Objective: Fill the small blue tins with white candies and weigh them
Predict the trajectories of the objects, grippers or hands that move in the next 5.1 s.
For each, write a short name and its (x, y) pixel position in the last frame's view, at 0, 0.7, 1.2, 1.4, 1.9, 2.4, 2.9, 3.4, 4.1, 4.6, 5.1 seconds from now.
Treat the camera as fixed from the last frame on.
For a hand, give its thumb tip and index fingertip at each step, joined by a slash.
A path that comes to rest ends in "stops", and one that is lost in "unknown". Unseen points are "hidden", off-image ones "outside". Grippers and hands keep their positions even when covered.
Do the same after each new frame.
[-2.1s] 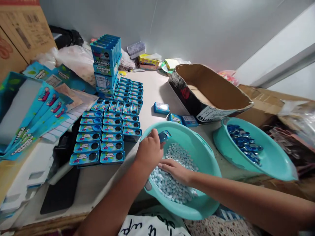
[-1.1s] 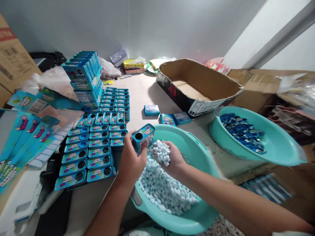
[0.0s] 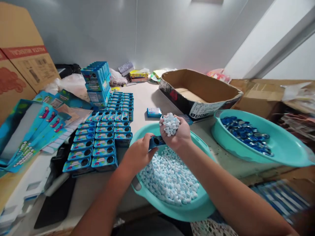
small blue candy tin: (157, 142) (158, 151) (158, 151) (159, 151) (158, 150) (157, 150) (156, 150) (157, 150) (157, 149) stops
handful of white candies: (170, 125) (169, 129) (169, 129) (169, 130) (169, 129) (167, 130) stops
left hand: (156, 149)/(154, 139) (161, 158)/(155, 146) (162, 158)/(156, 146) (162, 158)/(156, 146) (160, 156)/(155, 144) (159, 155)/(155, 145) (159, 154)/(155, 143) (158, 154)/(155, 145) (159, 153)/(156, 144) (157, 152)/(156, 142) (157, 151)/(155, 141)

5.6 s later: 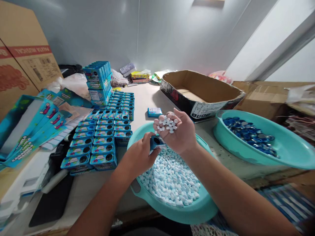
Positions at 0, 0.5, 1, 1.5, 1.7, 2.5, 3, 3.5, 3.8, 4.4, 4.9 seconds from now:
small blue candy tin: (157, 142) (156, 143) (156, 142) (155, 140) (150, 135) (147, 135) (145, 137) (144, 138) (143, 137) (147, 140) (147, 132)
left hand: (157, 147)/(155, 136) (157, 147)/(154, 137) (157, 148)/(155, 132) (156, 143)/(152, 132) (152, 139)/(144, 129) (150, 138)/(143, 129) (149, 139)/(145, 131) (148, 140)/(144, 130) (148, 139)/(143, 130) (152, 141)/(145, 132) (149, 137)/(138, 130)
right hand: (173, 108)/(171, 118) (172, 108)/(170, 117) (171, 107)/(169, 118) (170, 106)/(161, 118) (156, 117)/(154, 121) (153, 127)/(150, 132) (147, 131)/(144, 135) (147, 130)/(144, 135) (145, 131)/(147, 131) (157, 132)/(147, 120) (157, 127)/(149, 127)

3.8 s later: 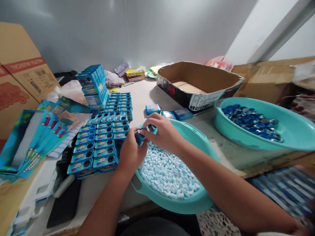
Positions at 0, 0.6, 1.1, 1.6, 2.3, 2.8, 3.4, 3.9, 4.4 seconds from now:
small blue candy tin: (141, 136) (144, 140) (141, 133) (115, 137) (129, 137) (128, 146) stops
left hand: (146, 139)/(140, 130) (150, 139)/(143, 132) (145, 137)/(134, 131) (118, 135)/(105, 119) (128, 149)/(132, 159) (123, 154)/(124, 162) (119, 148)/(129, 140) (128, 146)/(132, 138) (159, 177)/(156, 179)
right hand: (141, 131)/(143, 131) (154, 131)/(142, 120) (153, 126)/(146, 127) (170, 154)/(163, 143) (181, 138)/(177, 139) (180, 138)/(179, 140) (149, 151)/(150, 137) (170, 164)/(163, 162) (186, 114)/(179, 111)

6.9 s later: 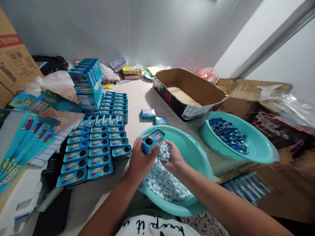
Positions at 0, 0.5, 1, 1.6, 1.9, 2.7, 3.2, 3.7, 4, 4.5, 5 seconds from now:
small blue candy tin: (153, 142) (161, 154) (159, 155) (157, 155) (157, 153) (152, 143) (156, 147) (148, 145) (152, 150) (153, 153) (154, 154)
handful of white candies: (164, 151) (184, 138) (172, 143) (165, 145) (162, 149) hidden hidden hidden hidden hidden hidden
handful of white candies: hidden hidden hidden hidden hidden hidden hidden hidden (175, 141) (166, 141) (157, 144)
left hand: (157, 146)/(152, 139) (158, 160)/(160, 149) (158, 161)/(161, 150) (156, 159)/(159, 152) (156, 158)/(160, 149) (151, 153)/(151, 140) (150, 158)/(155, 143) (149, 149)/(146, 140) (149, 155)/(150, 144) (151, 160)/(156, 147) (152, 160)/(157, 148)
right hand: (163, 140)/(163, 141) (185, 127)/(187, 131) (176, 130)/(176, 137) (175, 132)/(173, 146) (175, 135)/(167, 147) (158, 163)/(155, 165) (145, 158)/(141, 165) unknown

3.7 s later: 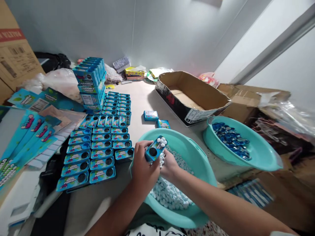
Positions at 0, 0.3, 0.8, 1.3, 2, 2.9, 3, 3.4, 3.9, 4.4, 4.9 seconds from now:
small blue candy tin: (156, 149) (158, 154) (160, 157) (160, 159) (162, 156) (156, 155) stops
handful of white candies: hidden (180, 145) (173, 146) (165, 149) (165, 148) hidden hidden hidden hidden hidden hidden
left hand: (155, 153)/(152, 144) (154, 159)/(156, 148) (155, 164)/(161, 151) (156, 165)/(163, 153) (157, 162)/(162, 153) (155, 157)/(160, 146) (154, 158)/(159, 146) (153, 159)/(158, 145) (153, 159)/(159, 145) (155, 158)/(159, 146) (157, 155)/(156, 146)

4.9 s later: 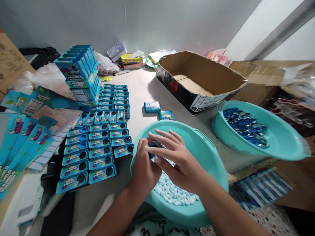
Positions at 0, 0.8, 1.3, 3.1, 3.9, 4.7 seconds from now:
small blue candy tin: (155, 151) (160, 148) (158, 145) (167, 154) (165, 155) (160, 152)
handful of white candies: hidden hidden hidden hidden (170, 150) (170, 158)
left hand: (158, 152)/(157, 142) (158, 153)/(158, 141) (155, 153)/(155, 139) (162, 161)/(170, 147) (164, 158)/(171, 141) (164, 156)/(161, 146)
right hand: (157, 156)/(143, 151) (164, 139)/(159, 136) (150, 172)/(144, 159) unknown

